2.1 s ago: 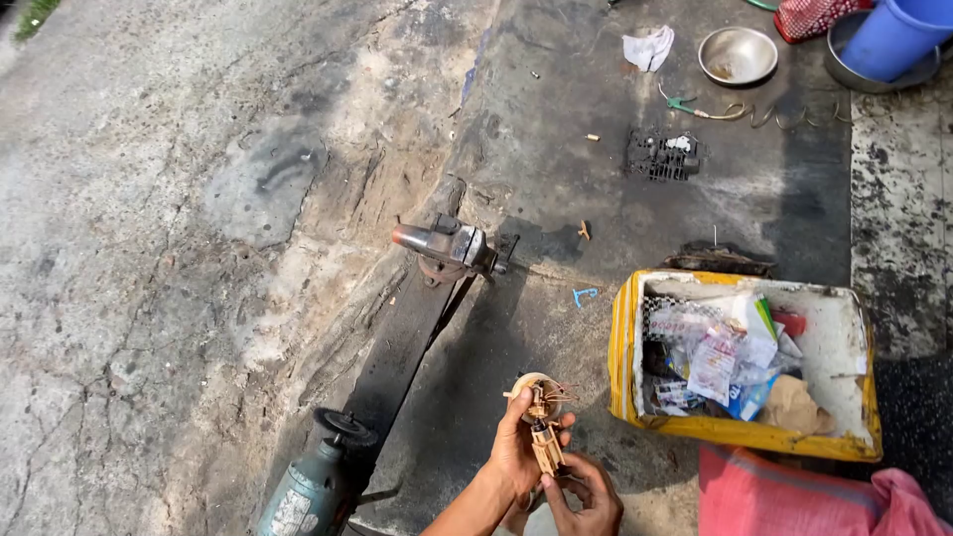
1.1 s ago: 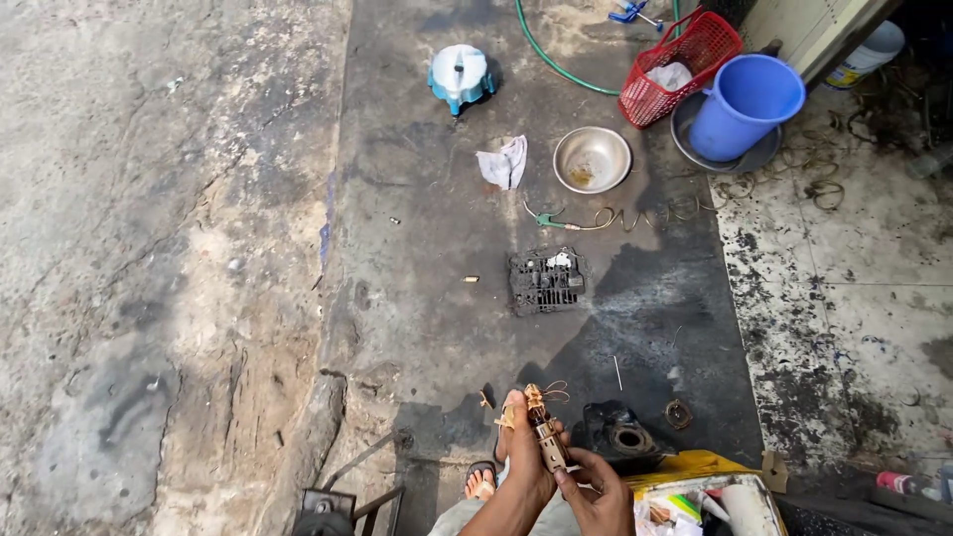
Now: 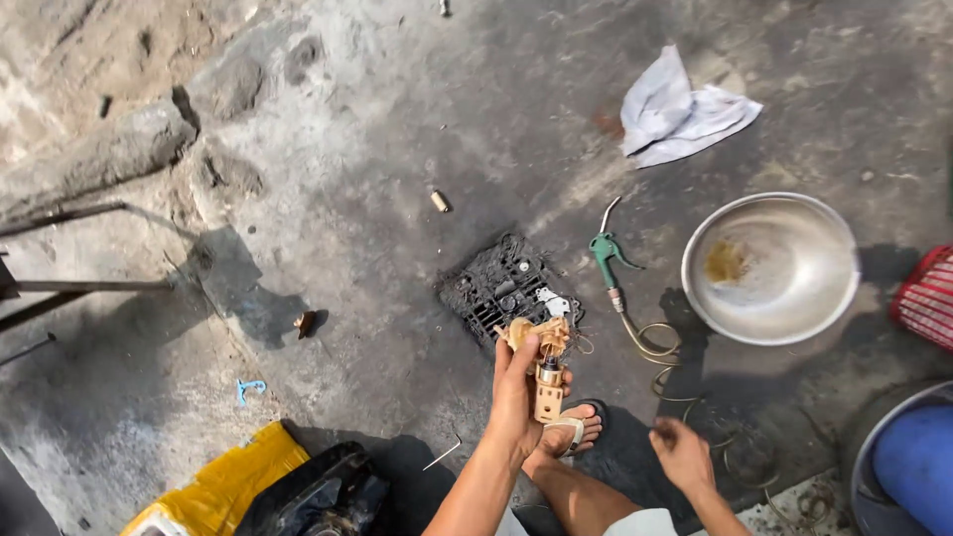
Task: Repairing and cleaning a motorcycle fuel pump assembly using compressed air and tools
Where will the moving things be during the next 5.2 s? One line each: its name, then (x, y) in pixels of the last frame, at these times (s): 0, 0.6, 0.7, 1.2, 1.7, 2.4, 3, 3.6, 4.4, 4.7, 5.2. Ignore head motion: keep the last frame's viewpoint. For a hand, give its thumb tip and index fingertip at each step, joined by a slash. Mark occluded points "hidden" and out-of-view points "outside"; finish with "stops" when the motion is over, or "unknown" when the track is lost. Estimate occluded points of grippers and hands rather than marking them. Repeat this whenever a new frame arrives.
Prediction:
beige plastic fuel pump assembly: (545, 362) (460, 376) (460, 392) (466, 424) (432, 465) (443, 457) (443, 452) (447, 450) (443, 461) stops
green air blow gun with coiled hose: (605, 253) (601, 287) (610, 317) (584, 449) (539, 447) (518, 448) (531, 422) (530, 425) (560, 412) stops
left hand: (530, 341)/(531, 333) (462, 384)/(453, 357) (462, 405)/(453, 370) (465, 442)/(445, 398) (434, 482)/(409, 448) (446, 473)/(424, 441) (454, 468)/(427, 439) (461, 465)/(429, 441) (458, 474)/(426, 453) stops
right hand: (655, 439)/(658, 425) (617, 315)/(632, 287) (602, 346)/(612, 342) (589, 471)/(587, 438) (550, 469)/(547, 440) (522, 477)/(539, 459) (534, 451)/(549, 440) (534, 453)/(542, 442) (562, 437)/(569, 441) stops

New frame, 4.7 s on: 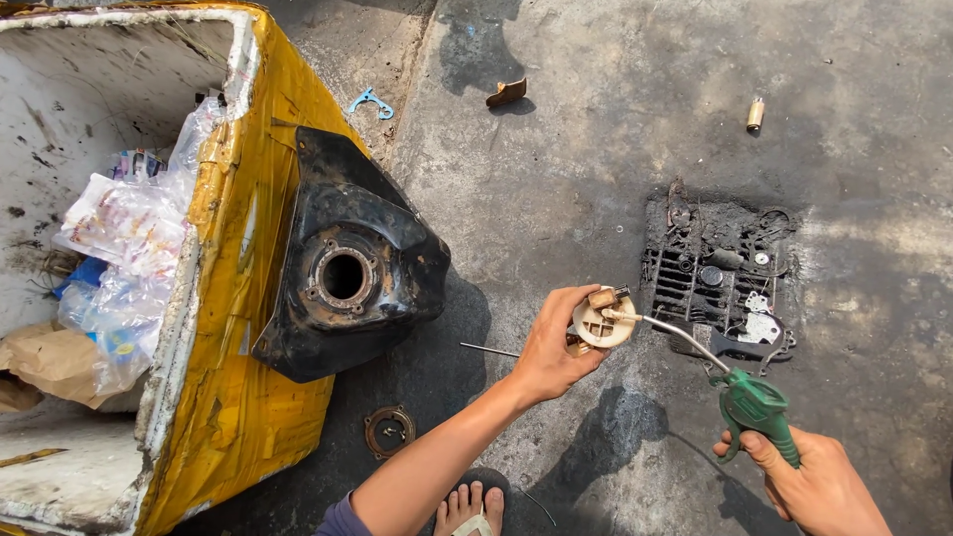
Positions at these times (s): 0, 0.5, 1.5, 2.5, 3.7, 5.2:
beige plastic fuel pump assembly: (603, 319) (600, 319) (601, 330) (597, 328) (599, 328) (646, 350)
green air blow gun with coiled hose: (755, 406) (752, 405) (686, 420) (692, 405) (634, 463) (633, 462)
left hand: (601, 351)/(598, 288) (596, 351)/(595, 288) (607, 342)/(594, 307) (605, 346)/(576, 304) (594, 331)/(582, 300) (642, 354)/(610, 297)
right hand: (745, 436)/(732, 457) (741, 435)/(732, 458) (695, 451)/(719, 427) (692, 441)/(712, 424) (633, 484)/(654, 431) (649, 427)/(665, 381)

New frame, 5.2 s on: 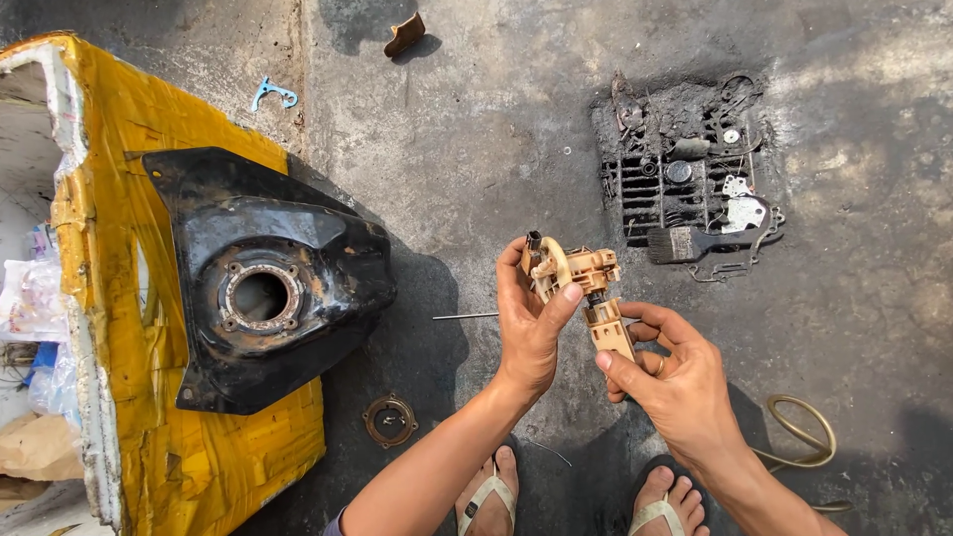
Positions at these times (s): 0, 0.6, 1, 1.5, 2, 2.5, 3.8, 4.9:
beige plastic fuel pump assembly: (585, 286) (586, 287) (584, 290) (599, 292) (606, 324) (612, 331) (640, 374) (734, 415)
left hand: (573, 295)/(534, 239) (568, 291)/(533, 242) (572, 291)/(544, 236) (591, 316)/(567, 264) (580, 311)/(572, 248) (596, 329)/(608, 288) (631, 355)/(639, 329) (745, 453)/(720, 355)
right hand: (606, 366)/(619, 311) (618, 359)/(624, 311) (611, 387)/(623, 312) (635, 365)/(640, 310) (647, 369)/(654, 329) (647, 373)/(650, 333) (644, 419)/(652, 387) (934, 387)/(752, 366)

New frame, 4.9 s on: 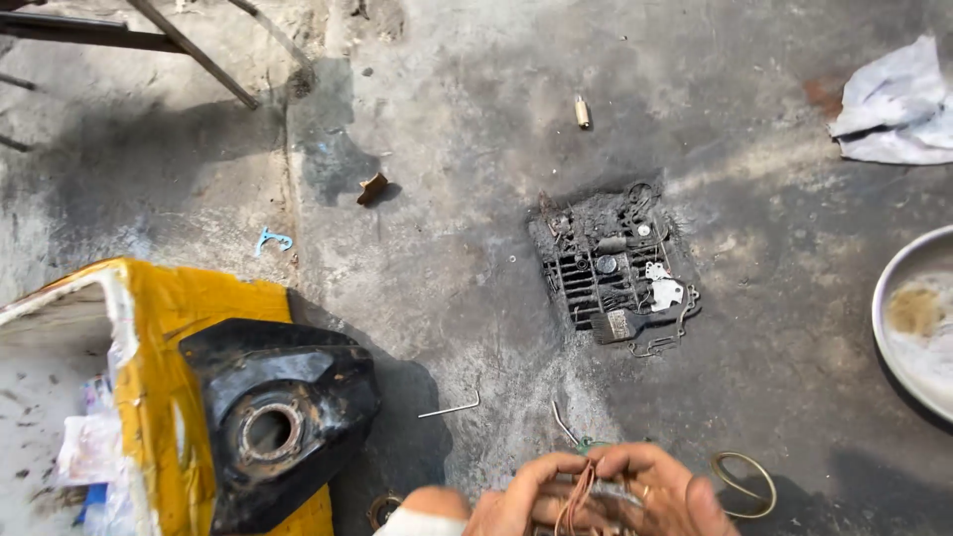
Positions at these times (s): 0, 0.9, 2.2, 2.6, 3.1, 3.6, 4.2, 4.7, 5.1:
beige plastic fuel pump assembly: (584, 506) outside outside outside outside outside outside outside outside
left hand: (588, 534)/(576, 462) outside outside outside outside outside outside outside (540, 529)/outside
right hand: (691, 477)/(605, 465) outside outside outside outside outside outside outside outside

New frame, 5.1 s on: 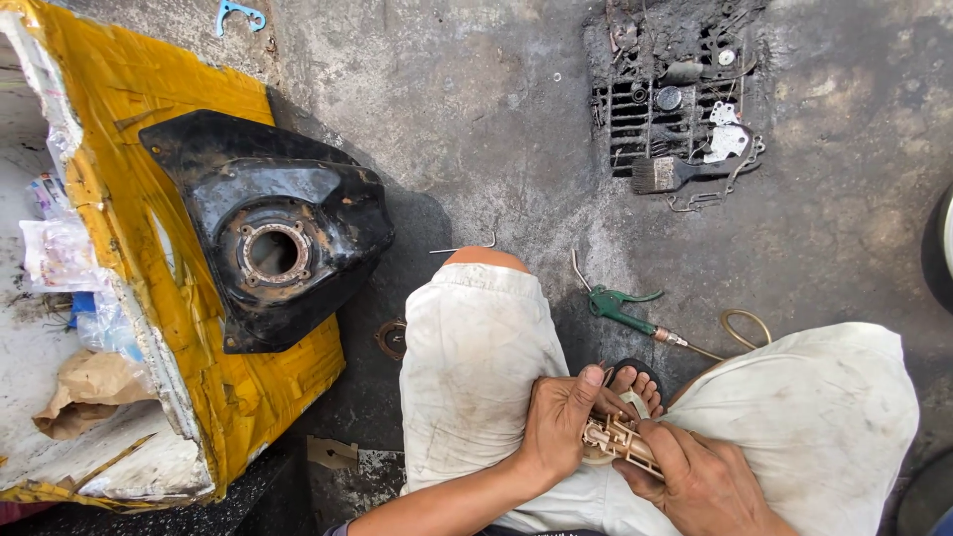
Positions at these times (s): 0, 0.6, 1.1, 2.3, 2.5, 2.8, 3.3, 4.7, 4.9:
beige plastic fuel pump assembly: (612, 439) (605, 437) (598, 406) (663, 96) (666, 53) (563, 13) hidden (629, 67) (600, 100)
left hand: (595, 369)/(625, 422) (587, 372)/(612, 425) (577, 341)/(603, 391) (646, 60)/(610, 99) (642, 18)/(610, 52) (578, 32)/(572, 43) unknown
right hand: (628, 466)/(642, 427) (617, 459)/(633, 426) (605, 425)/(624, 391) (717, 82)/(674, 133) (715, 35)/(686, 87) (594, 37)/(599, 66) (536, 132)/(512, 123) (665, 124)/(680, 59) (645, 132)/(668, 63)

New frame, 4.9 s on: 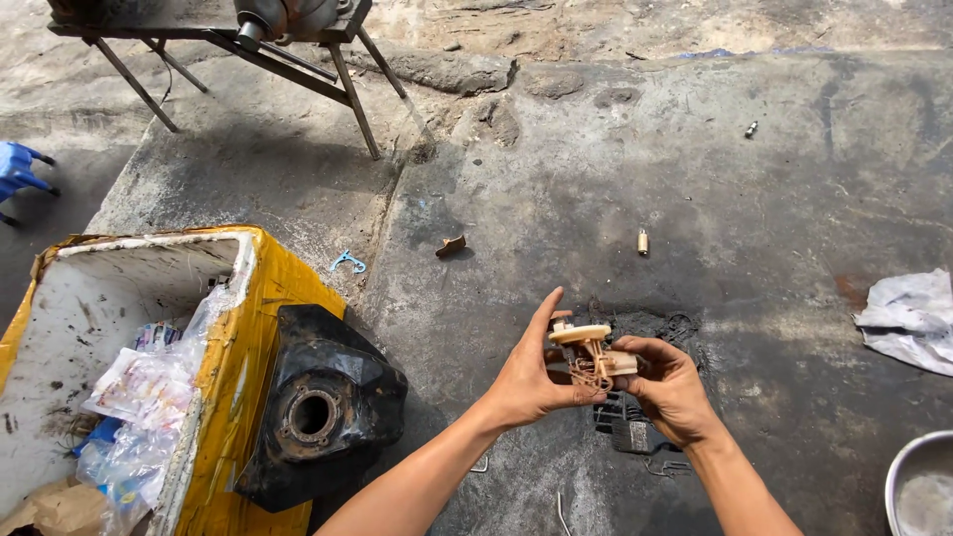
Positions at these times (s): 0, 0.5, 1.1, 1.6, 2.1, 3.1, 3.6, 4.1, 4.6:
beige plastic fuel pump assembly: (590, 354) (572, 348) (583, 348) (593, 367) (598, 369) (609, 388) (603, 386) stops
left hand: (604, 400)/(562, 292) (581, 385)/(565, 307) (583, 397)/(562, 311) (588, 393)/(583, 336) (588, 391)/(593, 335) (592, 395)/(614, 368) (592, 398)/(603, 362) (582, 404)/(603, 369) (588, 399)/(600, 373)
right hand: (619, 383)/(629, 346) (594, 398)/(604, 358) (610, 423)/(595, 409) (618, 418)/(596, 395) (613, 428)/(600, 403) (636, 425)/(603, 405) (633, 430)/(602, 406) (630, 430)/(604, 401) (619, 429)/(603, 403)

